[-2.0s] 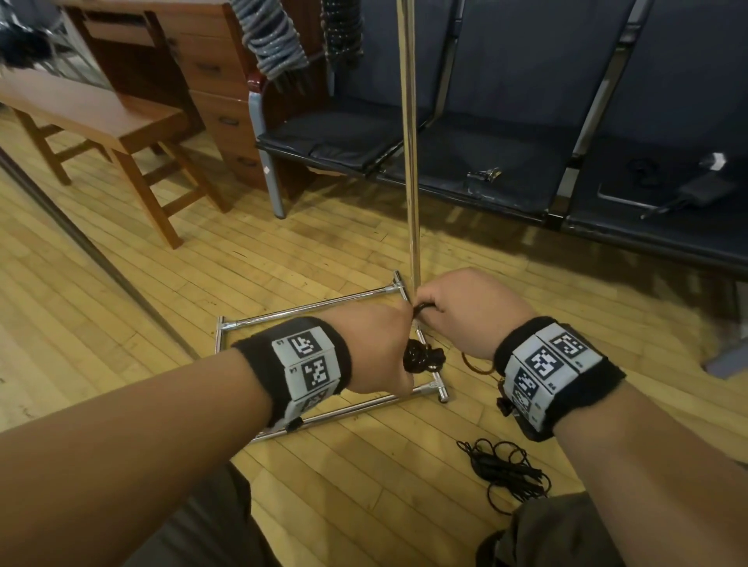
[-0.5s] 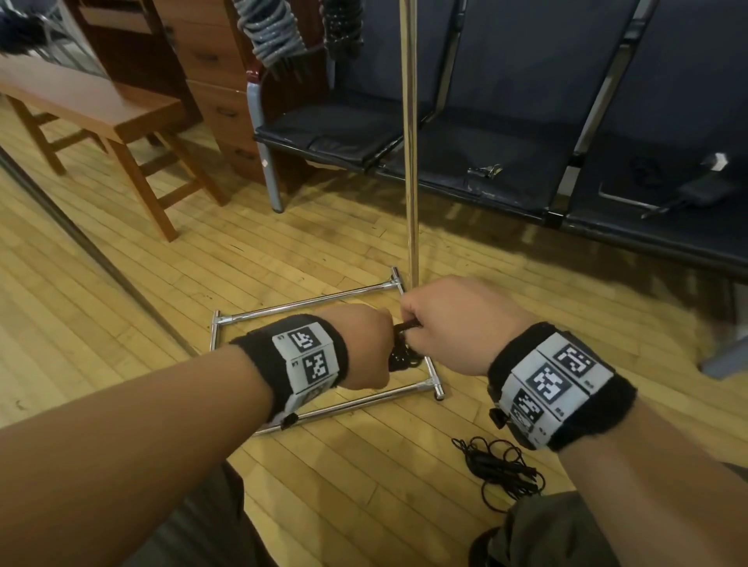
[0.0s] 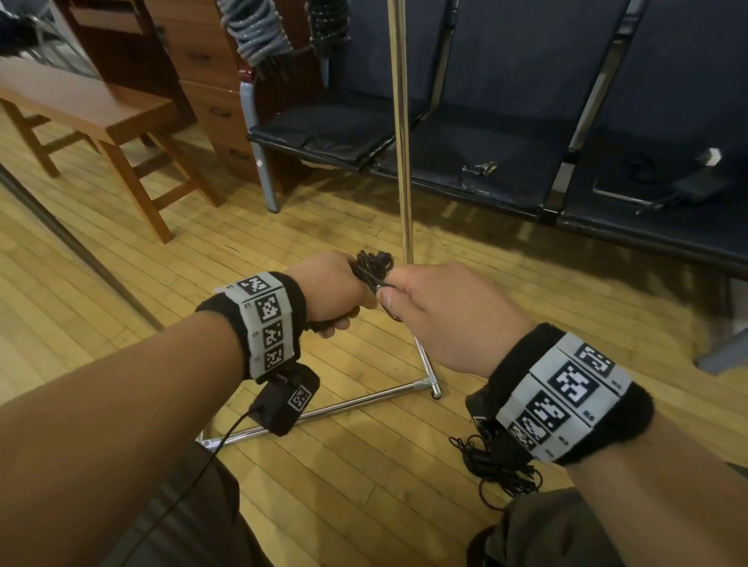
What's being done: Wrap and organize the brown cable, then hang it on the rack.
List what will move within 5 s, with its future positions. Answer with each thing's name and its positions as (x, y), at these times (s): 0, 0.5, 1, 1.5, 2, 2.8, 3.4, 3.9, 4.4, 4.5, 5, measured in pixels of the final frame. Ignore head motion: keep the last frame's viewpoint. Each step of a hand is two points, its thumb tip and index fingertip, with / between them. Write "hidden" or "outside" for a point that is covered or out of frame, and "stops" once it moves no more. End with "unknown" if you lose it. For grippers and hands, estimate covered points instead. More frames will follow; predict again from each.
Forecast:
dark brown coiled cable: (360, 281) (364, 280) (343, 278) (361, 280) (378, 292) (352, 287) (331, 299) (349, 296) (369, 303) (372, 300) (382, 310)
left hand: (368, 299)/(367, 297) (400, 299)/(398, 284) (380, 257)/(366, 274) (384, 274)/(379, 280) (391, 306)/(389, 301) (388, 269)/(381, 291) (366, 258)/(363, 273) (368, 248)/(379, 276) (382, 236)/(397, 288) (380, 235)/(396, 289) (401, 230)/(411, 290)
right hand: (379, 288)/(392, 310) (399, 275)/(394, 298) (403, 271)/(388, 272) (401, 244)/(386, 277) (393, 259)/(412, 312) (376, 288)/(384, 321) (386, 281)/(392, 310) (412, 242)/(386, 224) (421, 237)/(403, 233) (423, 239)/(398, 223) (435, 236)/(407, 233)

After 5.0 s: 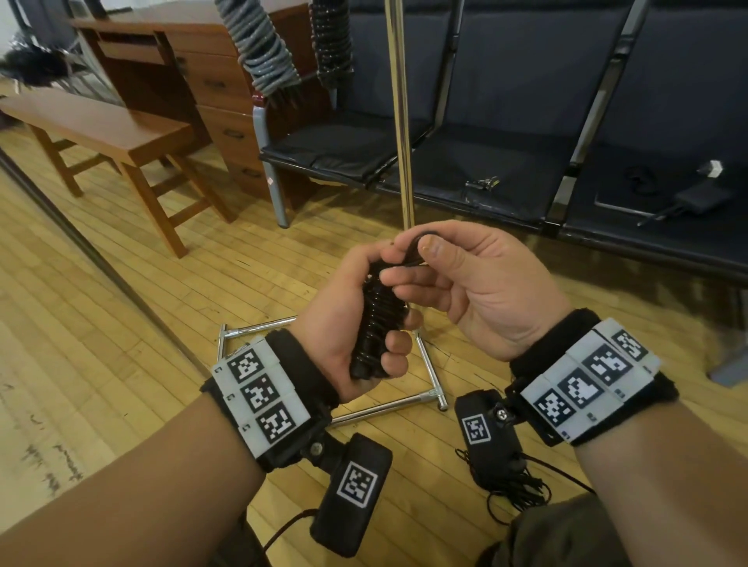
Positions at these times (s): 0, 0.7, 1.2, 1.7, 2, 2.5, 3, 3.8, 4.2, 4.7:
dark brown coiled cable: (380, 316) (396, 305) (401, 305) (406, 307) (408, 301) (409, 312) (408, 313) (392, 312) (375, 307) (347, 322)
left hand: (398, 242)/(407, 297) (399, 252)/(415, 268) (406, 248)/(421, 253) (431, 255)/(423, 260) (424, 251)/(418, 255) (433, 259)/(429, 266) (431, 257)/(430, 265) (419, 266)/(414, 262) (393, 255)/(391, 250) (369, 263)/(365, 279)
right hand: (427, 247)/(401, 244) (433, 244)/(416, 230) (428, 251)/(418, 211) (432, 251)/(441, 248) (435, 259)/(433, 240) (438, 258)/(445, 244) (435, 260)/(433, 249) (427, 271)/(429, 249) (399, 288)/(393, 309) (364, 314)/(389, 349)

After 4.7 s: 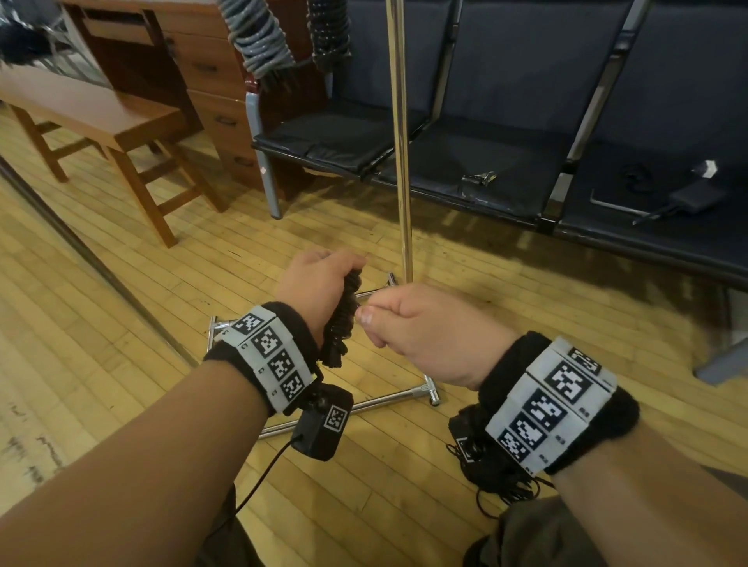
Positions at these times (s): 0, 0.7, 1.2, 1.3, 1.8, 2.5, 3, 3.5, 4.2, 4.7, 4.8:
dark brown coiled cable: (341, 318) (359, 332) (364, 333) (364, 335) (361, 337) (376, 325) (380, 317) (393, 288) (373, 303) (382, 304) (383, 304)
left hand: (365, 258)/(360, 274) (378, 277)/(383, 281) (380, 272)/(386, 279) (381, 273)/(382, 276) (386, 280)/(379, 284) (402, 297)/(390, 286) (399, 286)/(387, 276) (409, 278)/(400, 261) (399, 260)/(386, 255) (407, 261)/(393, 255) (407, 261)/(391, 254)
right hand: (359, 311)/(384, 347) (425, 251)/(408, 245) (416, 237)/(396, 237) (416, 236)/(395, 233) (394, 270)/(392, 299) (396, 288)/(388, 312) (399, 266)/(391, 285) (408, 263)/(387, 263) (426, 228)/(402, 229) (420, 250)/(408, 245) (417, 247)/(413, 240)

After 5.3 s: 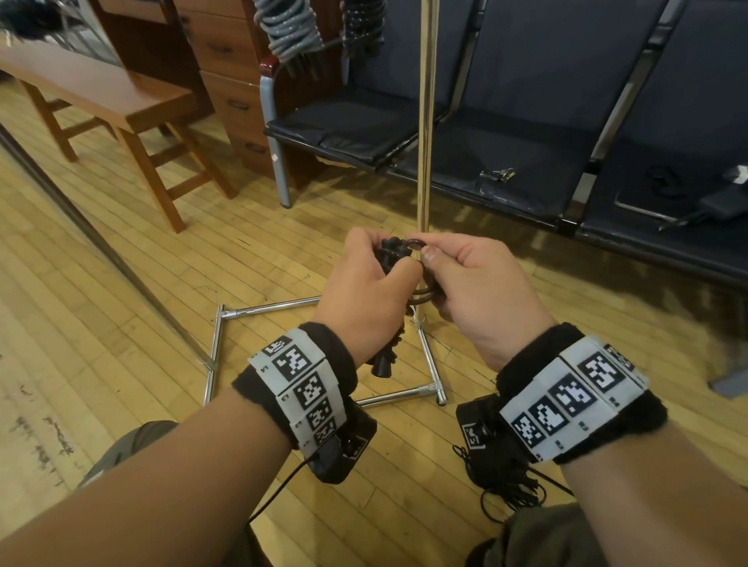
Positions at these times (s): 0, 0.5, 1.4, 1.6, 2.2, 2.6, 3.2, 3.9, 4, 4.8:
dark brown coiled cable: (397, 306) (385, 312) (349, 316) (339, 316) (329, 298) (335, 296) (334, 290) (244, 364) (235, 370) (223, 371)
left hand: (411, 256)/(396, 247) (407, 272)/(396, 257) (359, 260)/(372, 268) (353, 258)/(361, 264) (333, 253)/(343, 244) (347, 238)/(342, 244) (327, 247)/(328, 244) (231, 329)/(234, 334) (221, 337)/(224, 343) (206, 354)/(197, 373)
right hand: (428, 246)/(401, 233) (412, 261)/(386, 271) (373, 260)/(371, 263) (365, 259)/(362, 261) (365, 241)/(364, 238) (370, 242)/(371, 236) (353, 244)/(351, 235) (261, 309)/(242, 304) (255, 315)/(235, 310) (227, 343)/(196, 340)

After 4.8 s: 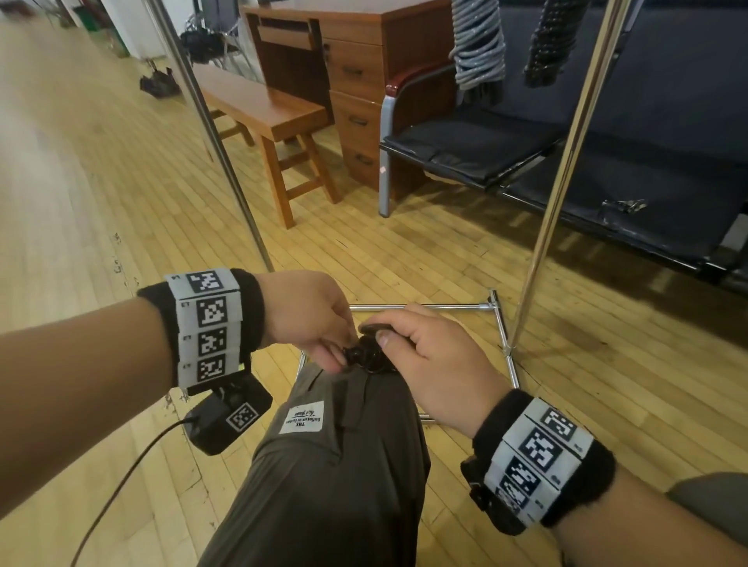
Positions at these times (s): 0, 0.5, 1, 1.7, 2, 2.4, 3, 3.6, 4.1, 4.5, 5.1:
left hand: (353, 336)/(347, 351) (351, 341)/(350, 361) (342, 346)/(345, 361) (359, 349)/(358, 362) (355, 350)/(354, 363) (352, 358)/(352, 368) (348, 363)/(349, 369) (350, 373)/(356, 365) (366, 350)/(365, 353) (361, 346)/(368, 349) (372, 338)/(375, 330)
right hand: (382, 329)/(356, 322) (385, 339)/(368, 343) (368, 340)/(357, 337) (376, 345)/(368, 332) (375, 341)/(357, 337) (370, 341)/(351, 342) (364, 354)/(349, 356) (377, 357)/(373, 345) (380, 358)/(374, 343) (380, 349)/(386, 325) (388, 340)/(378, 312)

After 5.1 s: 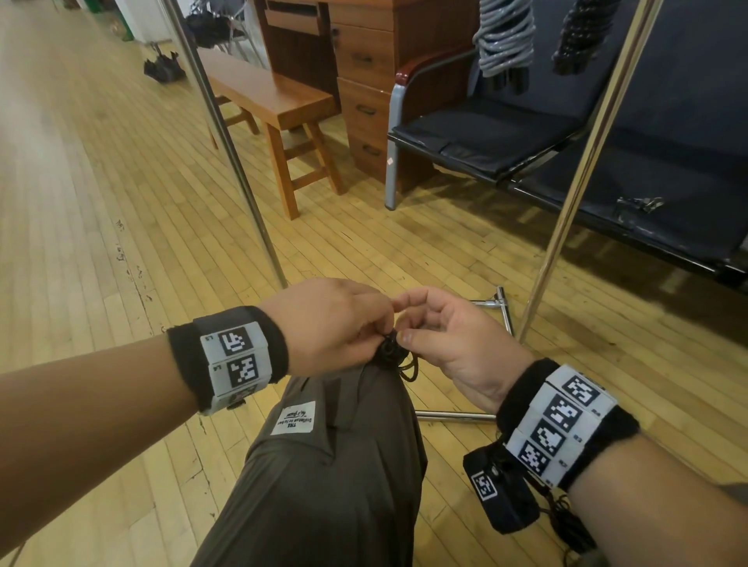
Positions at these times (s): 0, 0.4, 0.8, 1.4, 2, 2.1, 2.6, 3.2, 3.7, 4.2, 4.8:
dark brown coiled cable: (394, 351) (412, 324) (427, 330) (493, 363) (540, 321) (542, 315) (556, 332) (573, 333) (490, 307) (477, 251) outside
left hand: (382, 338)/(385, 330) (397, 317)/(394, 308) (395, 284)/(402, 291) (438, 313)/(432, 331) (513, 313)/(514, 335) (510, 308)/(510, 331) (511, 283)/(503, 287) (545, 319)/(547, 338) (509, 266)/(516, 270) (482, 181)/(484, 186) outside
right hand: (398, 341)/(388, 311) (376, 344)/(380, 307) (401, 325)/(420, 277) (456, 344)/(458, 278) (509, 336)/(579, 238) (515, 330)/(590, 233) (518, 325)/(520, 278) (525, 325)/(520, 307) (526, 283)/(509, 270) (503, 167)/(491, 175) outside

